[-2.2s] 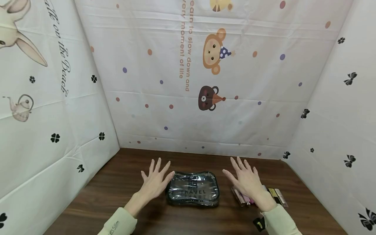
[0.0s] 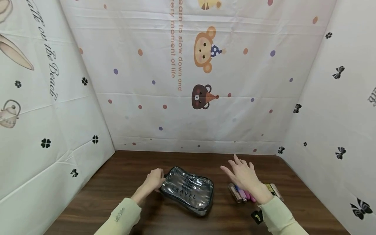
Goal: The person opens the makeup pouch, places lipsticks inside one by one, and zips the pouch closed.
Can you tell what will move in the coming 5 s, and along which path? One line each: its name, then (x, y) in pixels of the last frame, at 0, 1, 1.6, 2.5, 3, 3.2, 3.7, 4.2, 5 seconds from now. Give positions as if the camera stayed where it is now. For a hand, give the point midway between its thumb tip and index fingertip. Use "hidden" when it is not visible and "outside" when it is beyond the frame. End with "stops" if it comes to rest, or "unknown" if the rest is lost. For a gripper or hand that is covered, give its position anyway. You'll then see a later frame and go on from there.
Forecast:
clear travel makeup pouch with black trim: (187, 191) (184, 181) (186, 185) (184, 185) (183, 185) (182, 184) (181, 182) stops
left hand: (163, 181) (178, 163) (184, 170) (182, 171) (181, 170) (179, 169) (177, 167) (176, 164) (173, 164)
right hand: (227, 165) (224, 161) (201, 170) (199, 173) (199, 171) (201, 170) (208, 168) (207, 172) (201, 171)

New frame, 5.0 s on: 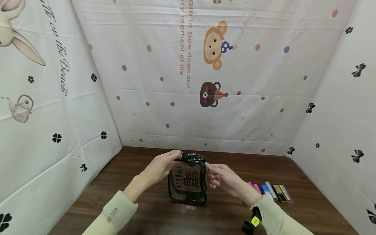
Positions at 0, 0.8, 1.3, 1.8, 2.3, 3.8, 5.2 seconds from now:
left hand: (180, 162) (189, 157) (181, 161) (173, 178) (169, 185) (168, 182) (168, 179)
right hand: (210, 170) (203, 167) (196, 163) (185, 172) (179, 177) (192, 174) (204, 174)

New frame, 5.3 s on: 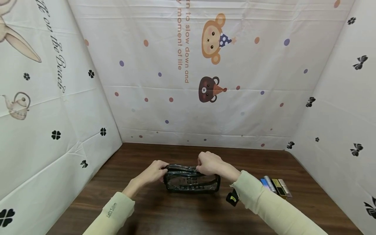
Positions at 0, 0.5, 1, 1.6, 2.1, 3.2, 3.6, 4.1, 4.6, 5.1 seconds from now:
left hand: (167, 175) (166, 173) (167, 172) (167, 171) (168, 172) (168, 171) (168, 171) (166, 161) (172, 166) (173, 166)
right hand: (202, 169) (211, 168) (220, 165) (221, 169) (219, 173) (220, 176) (220, 183) (221, 181) (232, 180) (240, 190)

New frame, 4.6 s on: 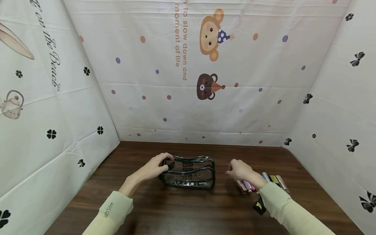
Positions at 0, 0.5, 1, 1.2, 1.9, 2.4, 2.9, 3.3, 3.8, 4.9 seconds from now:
metallic rose-gold lipstick: (241, 186) (237, 184) (234, 176) (233, 171) (223, 157) (214, 154) (196, 158) (185, 166) (181, 169) (184, 182)
right hand: (231, 177) (239, 187) (241, 179) (239, 175) (229, 162) (221, 157) (201, 162) (190, 170) (185, 173) (231, 162)

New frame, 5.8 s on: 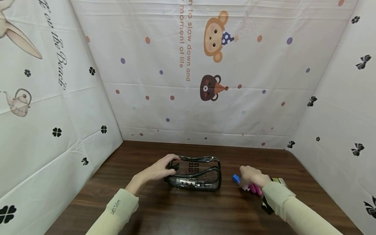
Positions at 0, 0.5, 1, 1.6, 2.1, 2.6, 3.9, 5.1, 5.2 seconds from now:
blue and pink gradient lipstick: (241, 183) (239, 177) (236, 168) (229, 159) (222, 153) (212, 157) (206, 180) stops
hot pink lipstick tube: (253, 189) (253, 189) (253, 189) (253, 189) (253, 189) (253, 189) (253, 189) (244, 185) (244, 185)
right hand: (246, 186) (243, 179) (240, 171) (234, 162) (227, 156) (216, 160) (217, 159) (245, 184) (244, 184)

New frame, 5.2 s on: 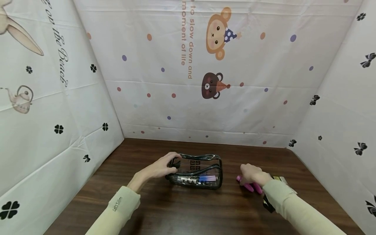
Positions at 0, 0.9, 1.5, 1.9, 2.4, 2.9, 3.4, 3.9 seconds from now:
hot pink lipstick tube: (245, 183) (237, 166) (229, 156) (219, 153) (206, 160) (206, 183) stops
right hand: (245, 183) (239, 167) (229, 159) (220, 157) (205, 162) (207, 162) (245, 167) (259, 187)

